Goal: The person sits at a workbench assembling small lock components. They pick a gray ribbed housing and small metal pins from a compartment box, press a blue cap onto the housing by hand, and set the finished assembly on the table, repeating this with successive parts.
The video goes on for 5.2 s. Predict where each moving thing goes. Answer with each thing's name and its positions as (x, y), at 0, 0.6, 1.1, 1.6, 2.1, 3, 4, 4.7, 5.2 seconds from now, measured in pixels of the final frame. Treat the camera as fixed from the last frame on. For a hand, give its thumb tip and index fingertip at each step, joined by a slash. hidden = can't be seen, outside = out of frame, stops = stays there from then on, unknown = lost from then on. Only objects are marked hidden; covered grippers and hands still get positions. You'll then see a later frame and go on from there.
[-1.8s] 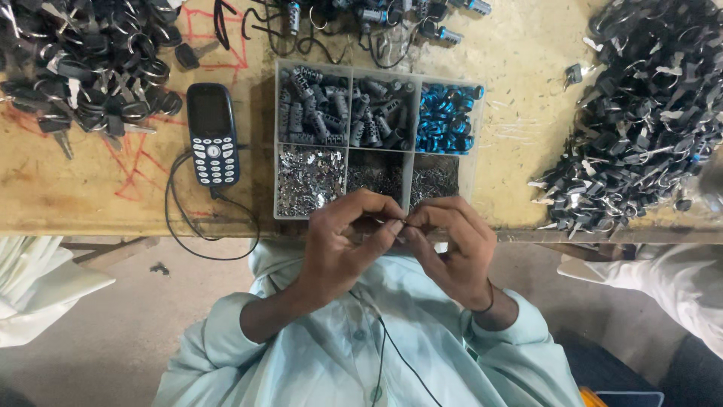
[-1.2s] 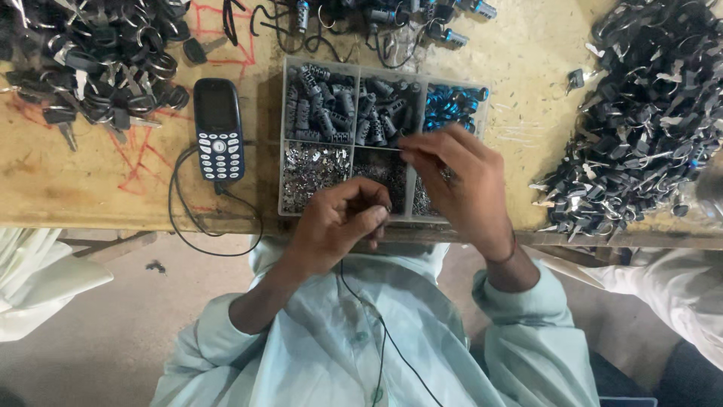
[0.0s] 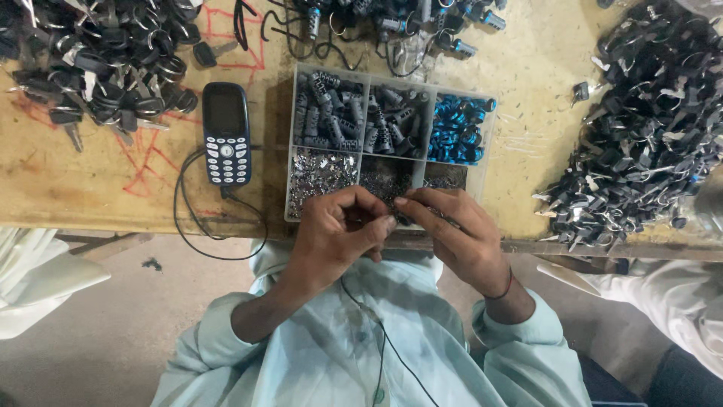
gray ribbed lock housing: (395, 211) (399, 212) (395, 219) (397, 221) (404, 222) (376, 194) (392, 214) (377, 251) (366, 256)
blue lock cap: hidden hidden hidden (472, 148) (417, 225) (388, 194) (402, 217) (390, 254) hidden
black-headed key with ring: (581, 92) (581, 92) (581, 92) (581, 92) (581, 92) (565, 93) (434, 212) hidden hidden
left hand: (389, 223)/(385, 219) (394, 232)/(391, 209) (395, 227)/(395, 213) (398, 223)/(402, 211) (394, 246)/(404, 233) (386, 202)/(389, 183) (384, 224)/(403, 203) (387, 259)/(388, 239) (383, 268)/(376, 246)
right hand: (427, 220)/(406, 202) (406, 230)/(403, 192) (472, 118)/(478, 115) (471, 152)/(467, 136) (425, 228)/(419, 215) (582, 76)/(577, 82) (442, 223)/(437, 196) (427, 267)/(394, 218) (417, 267)/(384, 242)

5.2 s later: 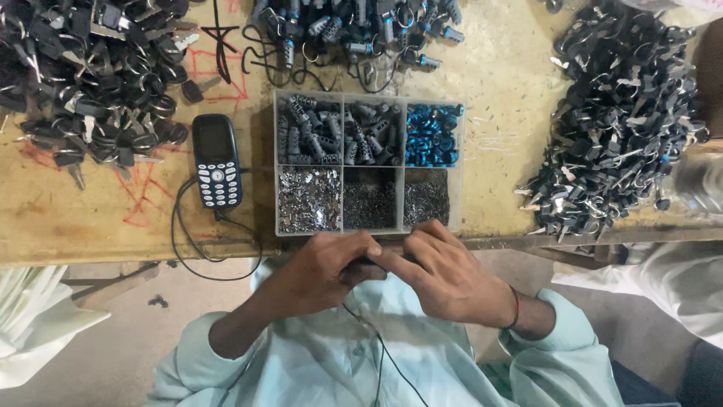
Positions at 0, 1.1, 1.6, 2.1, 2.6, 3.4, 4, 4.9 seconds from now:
left hand: (380, 276)/(371, 255) (325, 215)/(317, 214) (316, 218)/(312, 200) (368, 240)/(371, 232) (372, 249)/(377, 241) (377, 239)/(378, 233) (393, 248)/(398, 244) (395, 246)/(396, 238)
right hand: (413, 273)/(376, 248) (382, 219)/(385, 210) (377, 216)/(378, 206) (388, 238)/(391, 234) (389, 240)/(390, 211) (430, 209)/(433, 200) (408, 256)/(414, 246) (410, 254)/(414, 243)

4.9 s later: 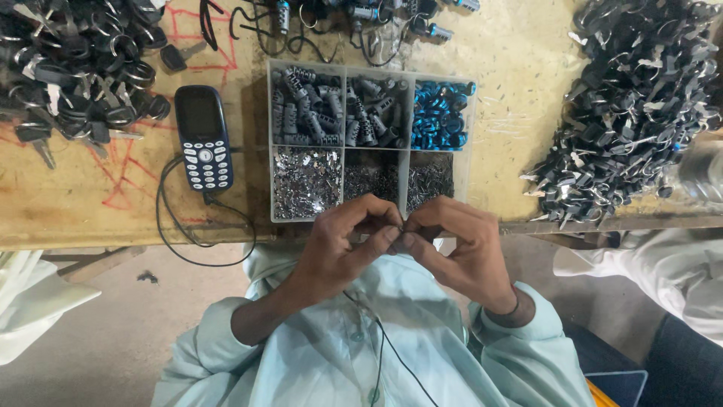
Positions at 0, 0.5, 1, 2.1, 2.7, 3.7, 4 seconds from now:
gray ribbed lock housing: hidden hidden (391, 99) (390, 215) (386, 224) (398, 210) (398, 212)
blue lock cap: hidden hidden hidden hidden hidden (431, 205) (414, 210)
left hand: (394, 232)/(395, 222) (382, 242)/(386, 233) (370, 204)/(374, 199) (380, 224)/(371, 223) (377, 228)/(381, 216) (376, 240)/(401, 217) (383, 240)/(400, 220)
right hand: (409, 239)/(413, 229) (404, 238)/(392, 231) (376, 95)/(385, 80) (420, 222)/(396, 208) (438, 131)/(442, 126) (432, 211)/(424, 198) (428, 216)/(419, 201)

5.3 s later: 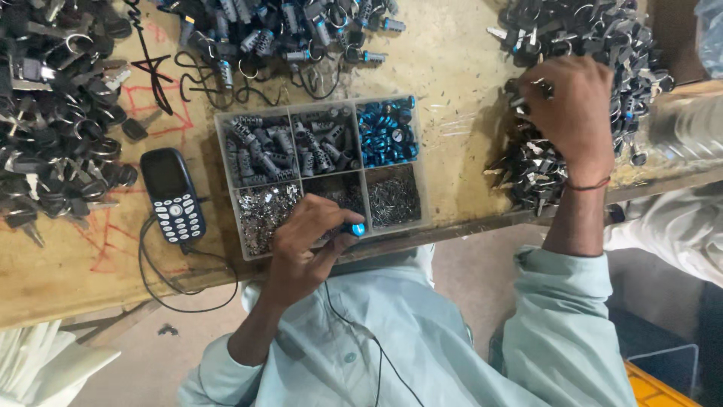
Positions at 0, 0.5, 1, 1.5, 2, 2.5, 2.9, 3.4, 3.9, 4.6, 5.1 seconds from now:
gray ribbed lock housing: (346, 228) (350, 227) (352, 229) (353, 230) (358, 230) (352, 232) (350, 227) (346, 226) (354, 250) (453, 156) (453, 156)
blue lock cap: (358, 228) (362, 228) (364, 230) (364, 230) (369, 232) (363, 234) (362, 229) (358, 226) (365, 249) (453, 166) (453, 166)
black-headed key with ring: hidden hidden hidden hidden hidden (539, 80) (517, 121) (386, 223) (418, 204) (462, 177) (462, 177)
left hand: (354, 237)/(355, 218) (359, 238)/(360, 217) (363, 238)/(364, 218) (360, 240)/(363, 220) (369, 240)/(368, 221) (364, 244)/(364, 222) (359, 238)/(361, 218) (356, 232)/(358, 213) (375, 257)/(373, 244) (300, 233)/(290, 231) (305, 227)/(296, 226)

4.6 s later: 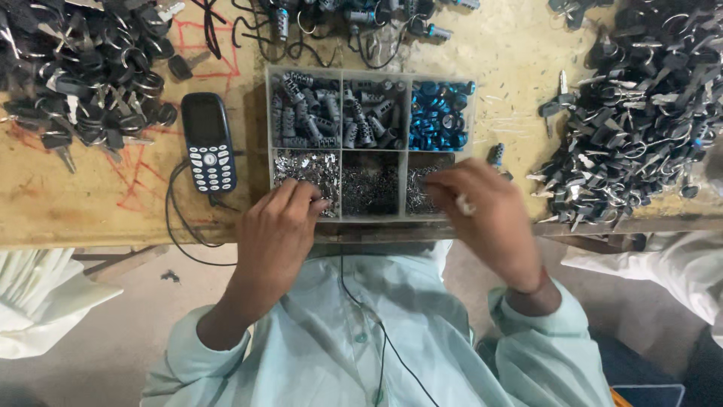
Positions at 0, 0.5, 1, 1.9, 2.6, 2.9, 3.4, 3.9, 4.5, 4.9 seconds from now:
left hand: (322, 204)/(313, 200) (329, 200)/(320, 197) (326, 195)/(323, 188) (379, 221)/(384, 202) (390, 234)/(401, 221) (391, 239)/(403, 227) (390, 234)/(393, 210) (391, 215)/(392, 212) (397, 224)/(395, 218) (389, 207)/(395, 201)
right hand: (430, 187)/(430, 172) (385, 192)/(384, 184) (395, 192)/(397, 185) (407, 222)/(407, 218) (409, 231)/(402, 226) (410, 232)/(407, 227) (407, 229)/(413, 215) (441, 199)/(449, 188) (452, 189)/(457, 179) (403, 220)/(409, 211)

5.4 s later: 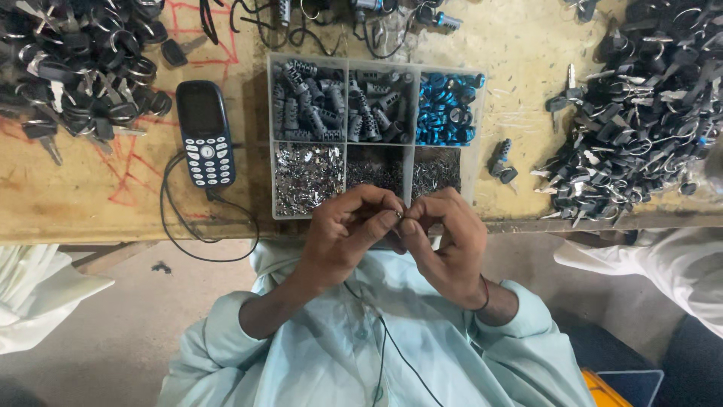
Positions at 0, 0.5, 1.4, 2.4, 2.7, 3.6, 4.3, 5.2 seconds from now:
gray ribbed lock housing: hidden hidden (415, 162) (399, 213) (388, 205) (397, 215) (400, 220) (397, 222)
blue lock cap: hidden hidden hidden hidden hidden (471, 110) (410, 222) (410, 225)
left hand: (387, 215)/(396, 209) (390, 221)/(391, 214) (384, 205)/(388, 204) (391, 220)/(383, 219) (383, 207)/(378, 205) (398, 219)/(398, 211) (389, 243)/(398, 230) (396, 226)/(415, 208)
right hand: (404, 220)/(414, 214) (412, 217)/(416, 214) (415, 169)/(413, 143) (410, 208)/(404, 198) (409, 211)/(399, 199) (477, 112)/(473, 117) (416, 225)/(416, 195) (509, 170)/(527, 150)

